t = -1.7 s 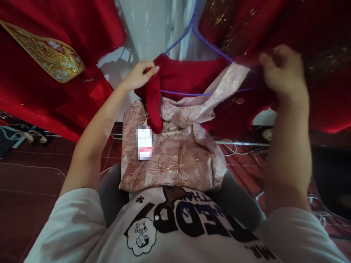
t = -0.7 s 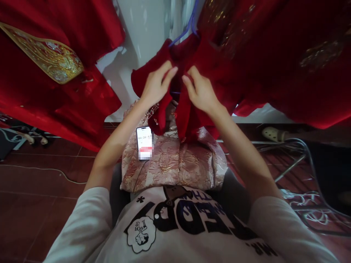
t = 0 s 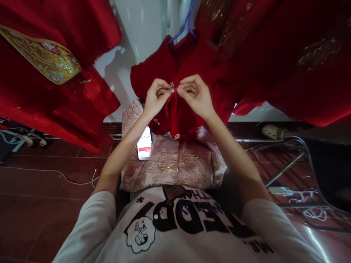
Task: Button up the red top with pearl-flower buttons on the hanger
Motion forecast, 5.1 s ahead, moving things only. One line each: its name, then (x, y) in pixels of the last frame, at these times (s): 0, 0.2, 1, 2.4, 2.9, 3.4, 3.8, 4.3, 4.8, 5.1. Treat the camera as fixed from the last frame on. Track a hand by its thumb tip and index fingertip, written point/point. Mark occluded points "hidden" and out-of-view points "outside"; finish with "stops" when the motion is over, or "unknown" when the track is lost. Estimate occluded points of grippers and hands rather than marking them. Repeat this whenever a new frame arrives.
left hand: (175, 88)/(170, 86) (176, 93)/(173, 93) (177, 93)/(175, 96) (153, 109)/(155, 103) (161, 107)/(162, 103) (162, 105)/(161, 102) (163, 104)/(160, 102) (157, 104)/(159, 103) (155, 125)/(157, 121) (156, 123)/(157, 124)
right hand: (178, 92)/(178, 83) (176, 94)/(178, 85) (177, 94)/(178, 83) (187, 108)/(189, 98) (175, 101)/(175, 100) (165, 107)/(167, 101) (164, 104)/(168, 99) (166, 101)/(166, 98) (174, 116)/(172, 111) (167, 126)/(168, 123)

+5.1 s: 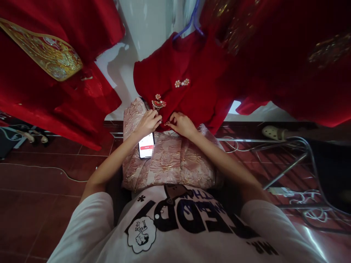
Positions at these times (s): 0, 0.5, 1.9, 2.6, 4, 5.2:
red top with pearl-flower buttons: (182, 85) (181, 85) (181, 86) (181, 86) (182, 86) (182, 73)
left hand: (158, 121)/(159, 123) (159, 125)/(160, 124) (158, 123)/(159, 118) (163, 123)/(162, 125) (178, 95)/(177, 93) (170, 80)/(163, 83)
right hand: (169, 125)/(170, 122) (170, 125)/(165, 127) (173, 114)/(169, 113) (175, 111)/(172, 110) (178, 108)/(175, 107) (182, 71)/(195, 63)

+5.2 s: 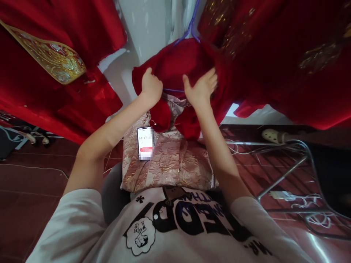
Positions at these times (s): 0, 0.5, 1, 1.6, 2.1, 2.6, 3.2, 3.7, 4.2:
red top with pearl-flower buttons: (180, 79) (187, 73) (149, 109) stops
pink brocade dress: (173, 153) (177, 144) stops
left hand: (170, 84)/(163, 87) (155, 76)/(147, 73) (148, 70)/(144, 73) (136, 77)/(137, 81) (142, 97)/(138, 91) (166, 98)/(170, 93) (166, 102)/(169, 100) (166, 92)/(165, 94) (133, 82)/(133, 90)
right hand: (181, 76)/(194, 68) (214, 86)/(229, 80) (222, 71)/(225, 75) (242, 77)/(243, 80) (230, 105)/(231, 100) (242, 80)/(241, 78) (257, 83)/(257, 81) (231, 63)/(227, 66) unknown

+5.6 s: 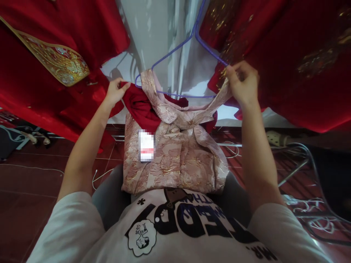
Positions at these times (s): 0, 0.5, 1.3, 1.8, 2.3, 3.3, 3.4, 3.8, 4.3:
red top with pearl-flower buttons: (145, 106) (166, 92) (172, 87) (187, 86) (192, 86) (182, 87) (183, 88) (184, 92) (184, 93)
pink brocade dress: (175, 145) (178, 145) (175, 158) stops
left hand: (134, 79)/(126, 85) (168, 59)/(159, 65) (161, 68)/(156, 75) (161, 71)/(154, 76) (159, 72)/(152, 78) (166, 78)/(158, 86) (177, 82)/(168, 90) (177, 82)/(180, 88) (179, 96)/(177, 94)
right hand: (227, 69)/(227, 77) (222, 71)/(220, 87) (188, 97)/(189, 84) (249, 87)/(246, 84) unknown

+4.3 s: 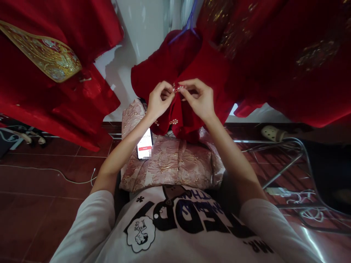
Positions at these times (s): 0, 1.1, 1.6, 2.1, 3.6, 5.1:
left hand: (175, 92)/(174, 90) (179, 94)/(176, 96) (178, 92)/(175, 99) (177, 112)/(182, 97) (156, 109)/(159, 104) (158, 123)/(160, 124)
right hand: (180, 91)/(177, 85) (178, 93)/(180, 83) (177, 96)/(179, 84) (171, 108)/(182, 76) (161, 109)/(159, 101) (175, 125)/(174, 123)

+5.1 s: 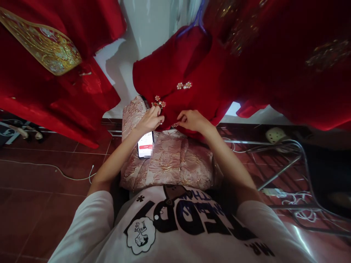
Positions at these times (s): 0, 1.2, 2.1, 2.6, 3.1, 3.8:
left hand: (159, 121)/(161, 122) (160, 124)/(161, 124) (164, 126)/(162, 122) (163, 118)/(162, 122) (165, 119)/(162, 118) (160, 101)/(160, 104)
right hand: (177, 123)/(176, 122) (167, 122)/(166, 122) (176, 114)/(176, 113) (175, 112)/(176, 112) (175, 110)/(178, 110) (179, 109)/(182, 108)

